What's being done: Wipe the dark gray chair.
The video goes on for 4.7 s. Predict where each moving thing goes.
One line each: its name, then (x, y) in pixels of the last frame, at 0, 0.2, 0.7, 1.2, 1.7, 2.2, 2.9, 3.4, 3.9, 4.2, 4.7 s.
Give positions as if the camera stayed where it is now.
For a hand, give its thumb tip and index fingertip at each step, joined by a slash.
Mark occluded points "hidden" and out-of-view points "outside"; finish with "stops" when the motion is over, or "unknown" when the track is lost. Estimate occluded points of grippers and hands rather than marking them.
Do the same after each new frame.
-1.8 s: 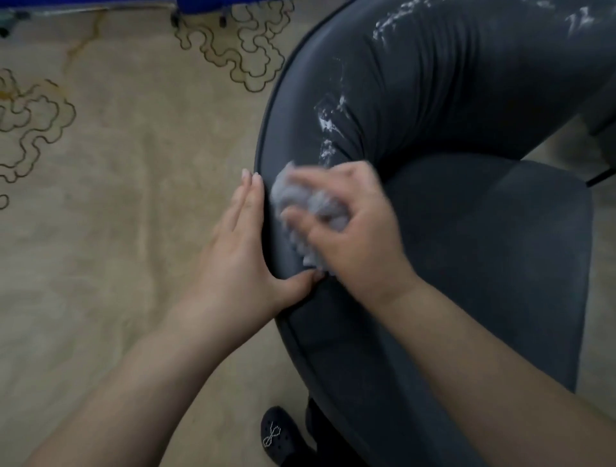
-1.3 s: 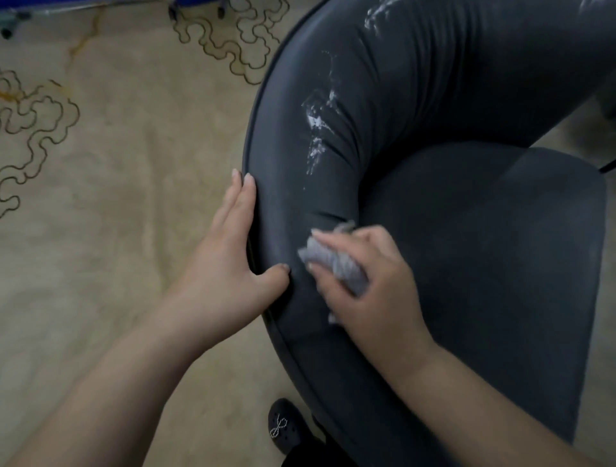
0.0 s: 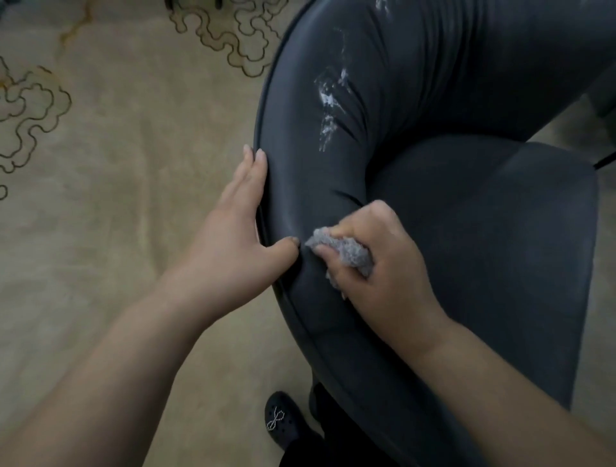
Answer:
gray cleaning cloth: (342, 252) (320, 163) (340, 107) (327, 112) (336, 101) (382, 128) (358, 36) (388, 67) (406, 77) outside outside
left hand: (297, 238)/(263, 143) (294, 235)/(263, 142) (301, 191)/(266, 101) (306, 142)/(276, 60) (309, 114)/(293, 21) (309, 89)/outside (324, 65)/outside (348, 38)/outside (360, 21)/outside (363, 5)/outside outside
right hand: (319, 241)/(336, 241) (301, 154)/(319, 158) (323, 104)/(333, 93) (313, 104)/(316, 90) (324, 98)/(330, 89) (370, 113)/(373, 115) (341, 21)/(351, 19) (374, 52)/(379, 58) (390, 65)/(394, 64) outside outside

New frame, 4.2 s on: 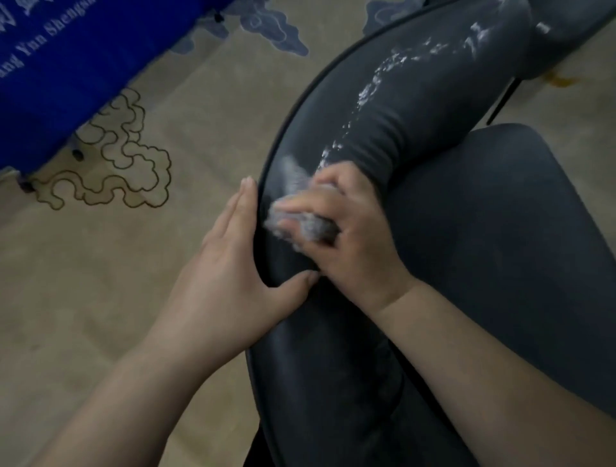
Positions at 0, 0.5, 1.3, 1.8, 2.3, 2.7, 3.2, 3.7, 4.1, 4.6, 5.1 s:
gray cleaning cloth: (301, 220) (330, 158) (326, 180) (352, 144) (371, 80) (369, 84) (418, 54) (454, 46) (470, 25) (493, 47) (495, 11)
left hand: (316, 283)/(254, 173) (310, 275)/(274, 147) (296, 236)/(270, 139) (301, 193)/(287, 101) (327, 126)/(326, 54) (332, 100)/(354, 39) (361, 69)/(396, 15) (408, 46)/outside (435, 26)/(448, 1) (435, 27)/(448, 1) (442, 19)/outside
right hand: (282, 215)/(286, 200) (313, 150)/(319, 143) (306, 169)/(314, 166) (336, 135)/(341, 129) (358, 65)/(366, 62) (358, 68)/(365, 68) (408, 41)/(414, 39) (445, 35)/(451, 32) (470, 12)/(479, 5) (488, 37)/(496, 28) outside

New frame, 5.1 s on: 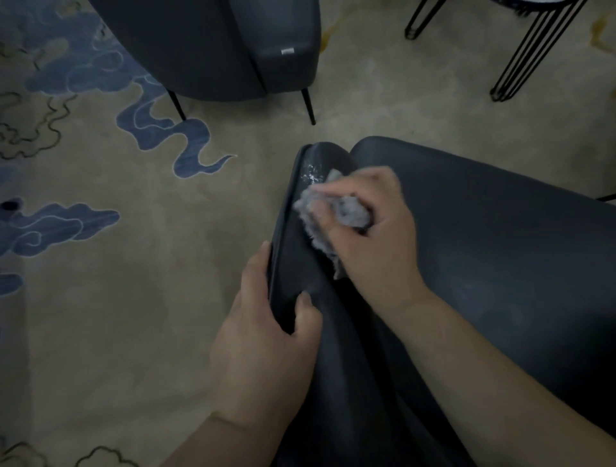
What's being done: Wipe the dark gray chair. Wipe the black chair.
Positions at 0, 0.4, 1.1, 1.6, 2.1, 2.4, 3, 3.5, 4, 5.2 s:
gray cleaning cloth: (332, 214) (318, 229) (315, 156) (342, 177) (348, 206) (351, 201) (360, 237) (372, 355) (435, 405) outside
left hand: (313, 302)/(276, 240) (325, 297)/(274, 239) (318, 293)/(269, 241) (318, 294)/(272, 244) (319, 295)/(272, 244) (322, 302)/(273, 244) (319, 299)/(275, 244) (311, 290)/(264, 243) (248, 345)/(230, 268) outside
right hand: (316, 199)/(316, 191) (291, 224)/(296, 210) (296, 154)/(297, 138) (329, 167)/(327, 155) (337, 200)/(334, 190) (339, 194)/(345, 177) (348, 235)/(345, 237) (360, 352)/(361, 361) (409, 377)/(408, 393) outside

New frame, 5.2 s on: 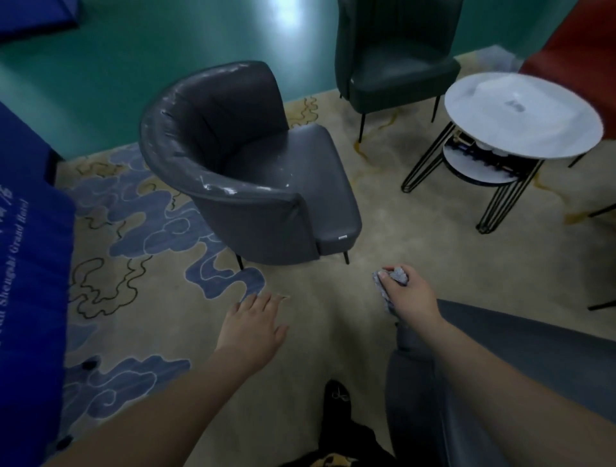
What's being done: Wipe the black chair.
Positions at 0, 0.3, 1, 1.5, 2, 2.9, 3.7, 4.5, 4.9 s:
gray cleaning cloth: (392, 280) (392, 228) (369, 134) (335, 96) (313, 112) (281, 185) (278, 170) (284, 184) (277, 179)
left hand: (287, 319)/(280, 289) (295, 253)/(284, 229) (291, 166)/(287, 149) (282, 146)/(267, 138) (293, 157)/(269, 156) (304, 196)/(268, 196) (304, 195)/(268, 194) (303, 194)/(268, 194) (285, 184)/(254, 183)
right hand: (380, 270)/(381, 275) (382, 219)/(382, 224) (361, 127)/(362, 134) (329, 93)/(330, 97) (307, 111)/(307, 112) (290, 190)/(279, 187) (277, 174)/(273, 169) (284, 188)/(276, 185) (279, 182)/(271, 181)

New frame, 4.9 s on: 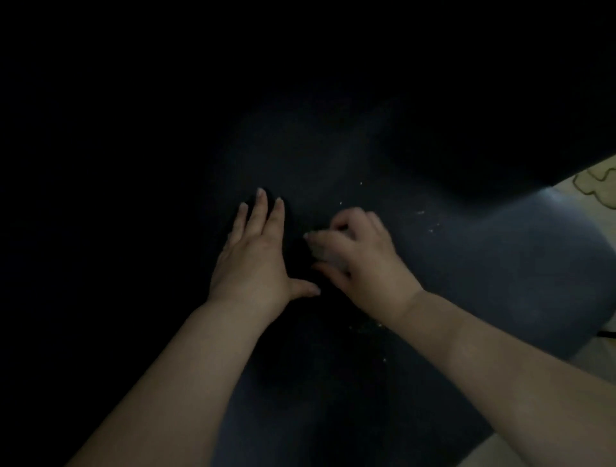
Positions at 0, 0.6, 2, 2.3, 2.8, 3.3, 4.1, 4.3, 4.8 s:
gray cleaning cloth: (327, 251) (400, 174) (425, 298) (451, 312) (350, 318) (405, 329) (347, 346) (391, 365) outside
left hand: (319, 287)/(278, 190) (316, 285)/(290, 186) (340, 295)/(346, 228) (331, 321)/(338, 253) (307, 346)/(311, 278) (298, 376)/(293, 295) (273, 393)/(258, 314) (270, 418)/(256, 335) unknown
right hand: (318, 264)/(313, 234) (388, 181)/(395, 160) (409, 300)/(418, 275) (435, 309)/(450, 286) (330, 338)/(333, 309) (380, 329)/(387, 303) (326, 364)/(324, 332) (374, 371)/(377, 339) (362, 459)/(375, 344)

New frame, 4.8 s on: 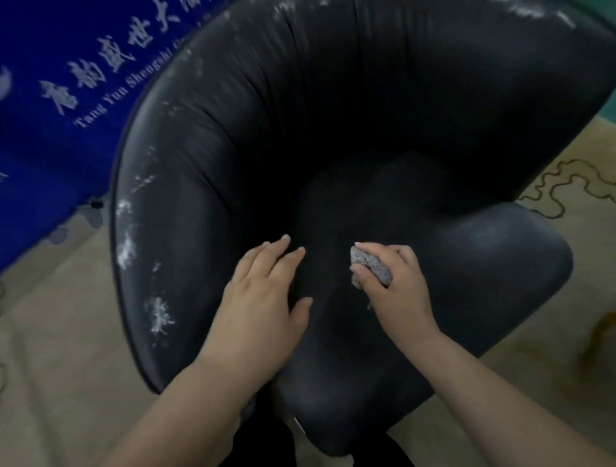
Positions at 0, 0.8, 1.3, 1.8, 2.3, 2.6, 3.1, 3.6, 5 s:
gray cleaning cloth: (371, 267) (202, 261) (137, 293) (157, 314) (178, 322) (204, 284) (108, 261) (126, 223) (149, 155)
left hand: (311, 295)/(301, 242) (124, 319)/(109, 252) (129, 323)/(111, 255) (132, 314)/(110, 250) (135, 312)/(112, 249) (133, 315)/(112, 250) (126, 310)/(106, 231) (129, 306)/(113, 226) (128, 221)/(100, 153)
right hand: (354, 266)/(354, 244) (191, 258)/(189, 233) (127, 287)/(132, 261) (142, 315)/(141, 282) (162, 321)/(172, 288) (192, 275)/(201, 248) (90, 263)/(108, 225) (109, 234)/(108, 200) (136, 144)/(138, 128)

